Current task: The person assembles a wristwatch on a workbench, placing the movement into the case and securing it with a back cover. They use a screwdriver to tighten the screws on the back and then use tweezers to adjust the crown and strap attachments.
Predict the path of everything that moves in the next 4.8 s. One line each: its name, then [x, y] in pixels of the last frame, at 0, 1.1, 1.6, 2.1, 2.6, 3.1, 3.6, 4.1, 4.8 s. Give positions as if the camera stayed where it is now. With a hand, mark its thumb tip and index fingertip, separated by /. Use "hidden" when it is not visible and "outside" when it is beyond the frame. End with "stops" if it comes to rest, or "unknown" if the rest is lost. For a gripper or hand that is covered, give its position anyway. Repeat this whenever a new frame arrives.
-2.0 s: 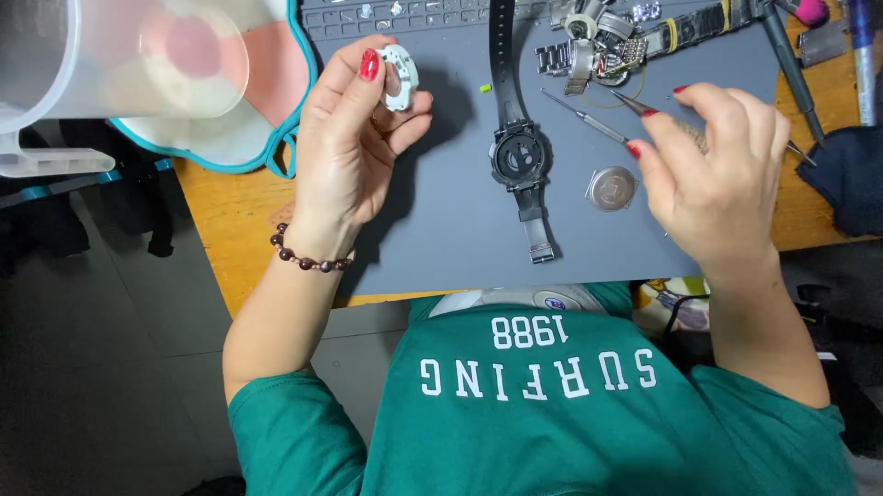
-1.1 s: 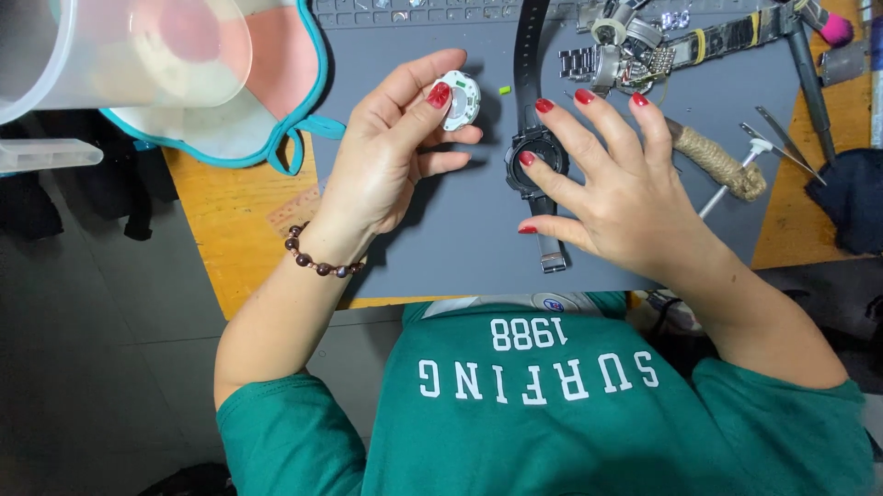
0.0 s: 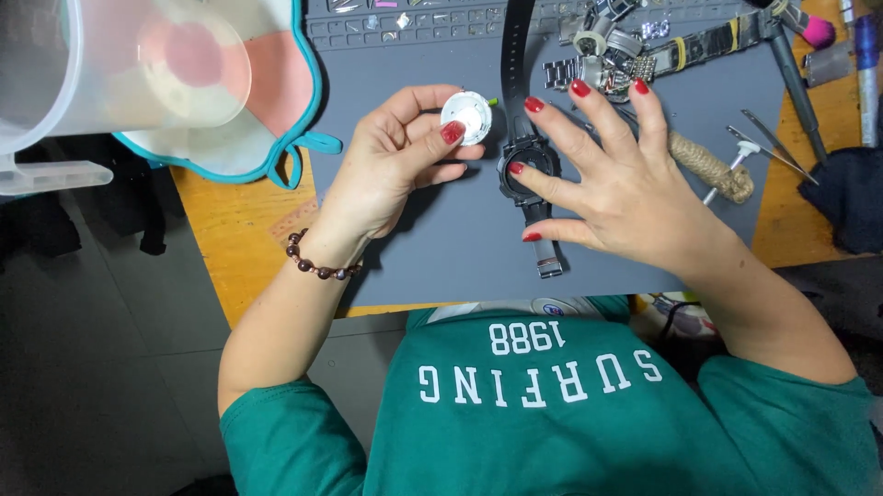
white round watch movement: [466, 118] [534, 182] [519, 168] [536, 162] [531, 183] [526, 179] [524, 178] [525, 177] [517, 170]
left hand: [459, 131]/[465, 98] [489, 170]/[518, 168] [492, 173]/[511, 159] [499, 188]/[525, 176] [482, 176]/[499, 151] [490, 181]/[501, 157] [509, 193]/[510, 162] [504, 191]/[502, 167] [495, 183]/[493, 162]
right hand: [525, 239]/[519, 164] [541, 170]/[552, 183] [553, 158]/[538, 162] [554, 155]/[549, 155] [547, 172]/[549, 173] [537, 161]/[542, 157] [548, 186]/[566, 160] [521, 196]/[546, 163] [564, 162]/[564, 155]

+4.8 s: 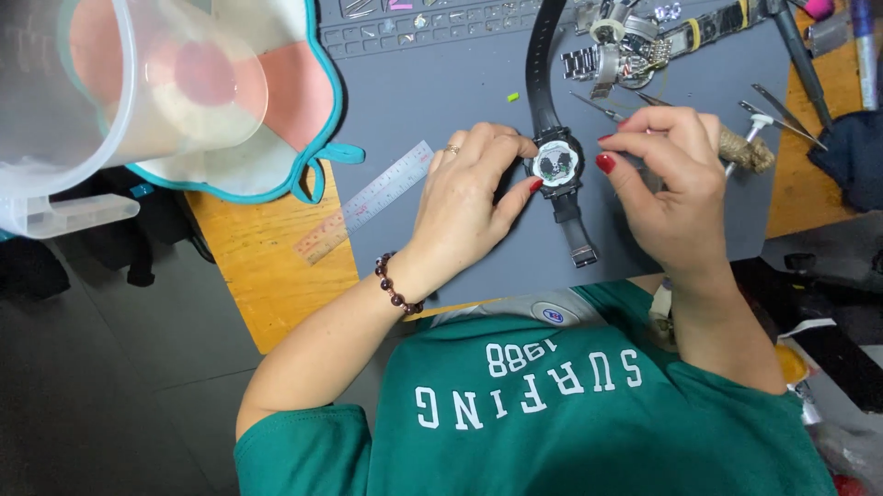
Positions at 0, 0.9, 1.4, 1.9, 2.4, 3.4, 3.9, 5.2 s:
black wristwatch case with strap: [556, 163] [561, 180] [565, 180] [562, 165] [553, 163] [623, 154] [614, 150] [558, 161]
dark gray pen-style screwdriver: [800, 62] [800, 62] [800, 62] [800, 62] [800, 62] [800, 62] [800, 62] [694, 207]
left hand: [534, 178]/[531, 157] [558, 195]/[533, 143] [540, 177]/[527, 161] [529, 179]/[528, 147] [532, 187]/[525, 134] [586, 144]/[585, 132] [565, 127]/[570, 122] [539, 170]/[562, 132]
right hand: [603, 150]/[600, 143] [578, 163]/[598, 186] [579, 176]/[609, 182] [573, 180]/[574, 172] [562, 180]/[569, 156] [867, 132]/[861, 131] [811, 153]/[825, 176] [648, 215]/[657, 190]

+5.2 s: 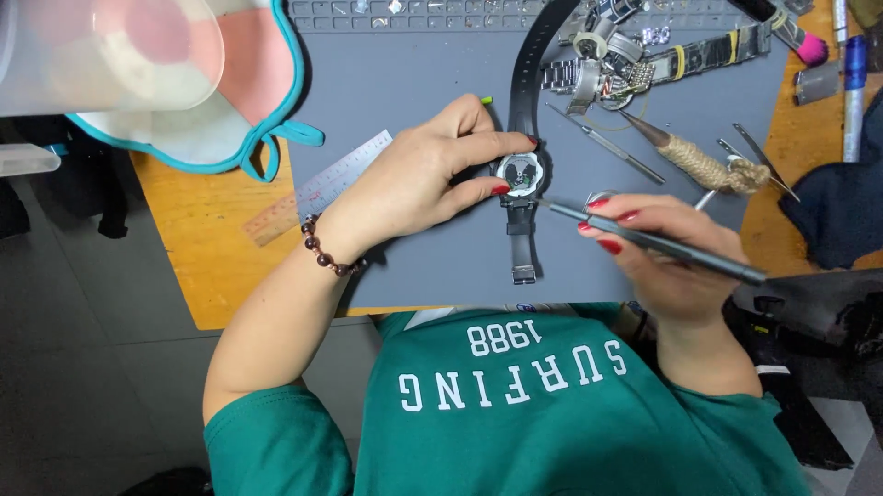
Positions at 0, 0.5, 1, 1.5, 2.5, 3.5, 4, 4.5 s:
dark gray pen-style screwdriver: [654, 241] [679, 203] [664, 164] [662, 160] [660, 159] [683, 129] [686, 117] [585, 157]
left hand: [501, 180]/[528, 143] [512, 194]/[500, 162] [511, 193]/[503, 155] [517, 190]/[537, 139] [518, 191]/[537, 151] [516, 193]/[508, 155] [513, 192]/[528, 158] [511, 196]/[493, 182]
right hand: [605, 243]/[618, 219] [628, 195]/[662, 187] [623, 173]/[640, 158] [631, 164]/[640, 153] [627, 167]/[633, 155] [631, 138]/[640, 123] [628, 132]/[638, 117] [539, 175]/[563, 183]

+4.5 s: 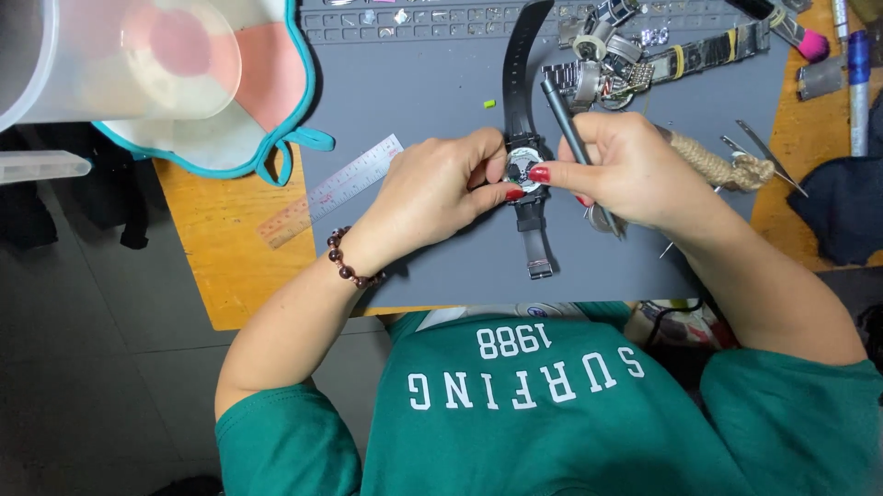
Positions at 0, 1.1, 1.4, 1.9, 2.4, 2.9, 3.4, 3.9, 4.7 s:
dark gray pen-style screwdriver: [579, 153] [575, 124] [568, 129] [566, 120] [568, 128] [568, 138] [754, 86] [727, 89] [727, 89]
left hand: [508, 193]/[491, 180] [502, 143]/[458, 187] [507, 159]/[465, 181] [487, 135]/[479, 164] [501, 137]/[469, 159] [500, 166]/[476, 172] [495, 148]/[470, 165] [499, 206]/[469, 157] [507, 204]/[477, 155]
right hand: [536, 172]/[560, 180] [535, 150]/[553, 149] [534, 152]/[549, 154] [542, 147]/[543, 153] [544, 152]/[558, 148] [552, 161]/[555, 167] [723, 94]/[748, 101] [538, 163]/[502, 154] [547, 168]/[539, 149]

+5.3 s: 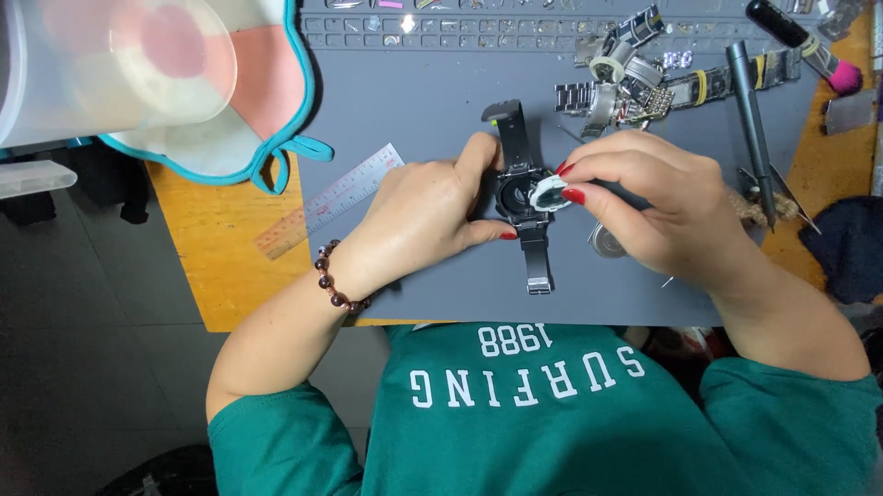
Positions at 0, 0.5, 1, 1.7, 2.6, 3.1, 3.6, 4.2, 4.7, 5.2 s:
white round watch movement: [550, 193] [538, 194] [555, 186] [593, 132] [543, 185] [549, 187] [549, 183] stops
black wristwatch case with strap: [524, 194] [520, 199] [525, 198] [547, 181] [543, 188] [545, 188] [544, 186] [547, 185] stops
left hand: [515, 238]/[490, 170] [512, 233]/[503, 172] [522, 229]/[501, 175] [528, 222]/[527, 137] [528, 222]/[538, 138] [529, 221]/[538, 140] [528, 219]/[536, 140] [528, 222]/[539, 138] [527, 221]/[527, 140] [530, 218]/[543, 156]
right hand: [569, 189]/[569, 181] [582, 189]/[570, 178] [580, 185]/[571, 186] [614, 127]/[616, 108] [568, 180]/[559, 170] [575, 173]/[559, 167] [582, 171]/[555, 163] [567, 196]/[568, 154] [603, 171]/[609, 168] [575, 177]/[584, 180]

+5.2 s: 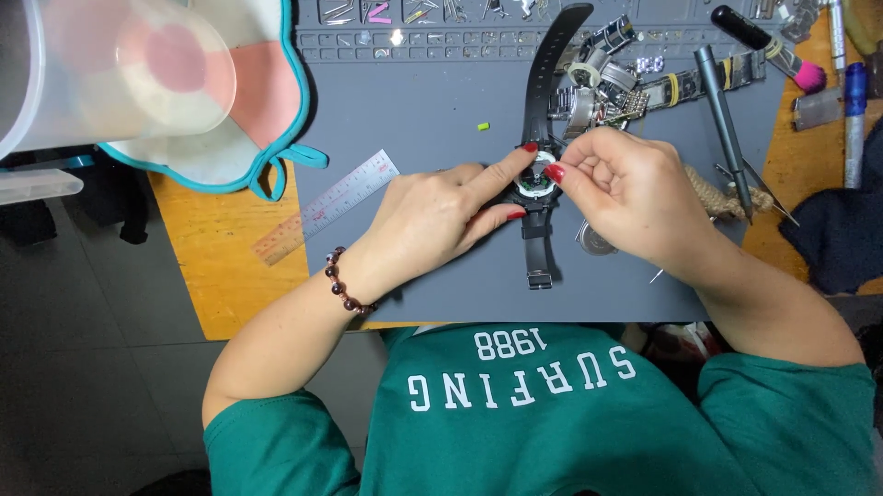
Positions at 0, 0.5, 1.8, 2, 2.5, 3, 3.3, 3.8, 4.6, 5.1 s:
dark gray pen-style screwdriver: [726, 130] [726, 130] [726, 130] [726, 130] [726, 130] [726, 130] [726, 130] [791, 141] [867, 212] [739, 274]
left hand: [517, 211]/[526, 151] [517, 215]/[527, 149] [524, 218]/[527, 168] [524, 238]/[533, 176] [532, 250]/[536, 173] [542, 248]/[533, 175] [549, 263]/[539, 178] [550, 257]/[538, 185] [544, 254]/[543, 186] [548, 253]/[546, 185]
right hand: [559, 171]/[567, 174] [554, 181]/[562, 183] [553, 175]/[572, 180] [554, 173]/[575, 181] [579, 186]/[585, 188] [764, 157]/[744, 165] outside [736, 159]/[745, 145] [841, 202]/[787, 198] [734, 252]/[715, 234]

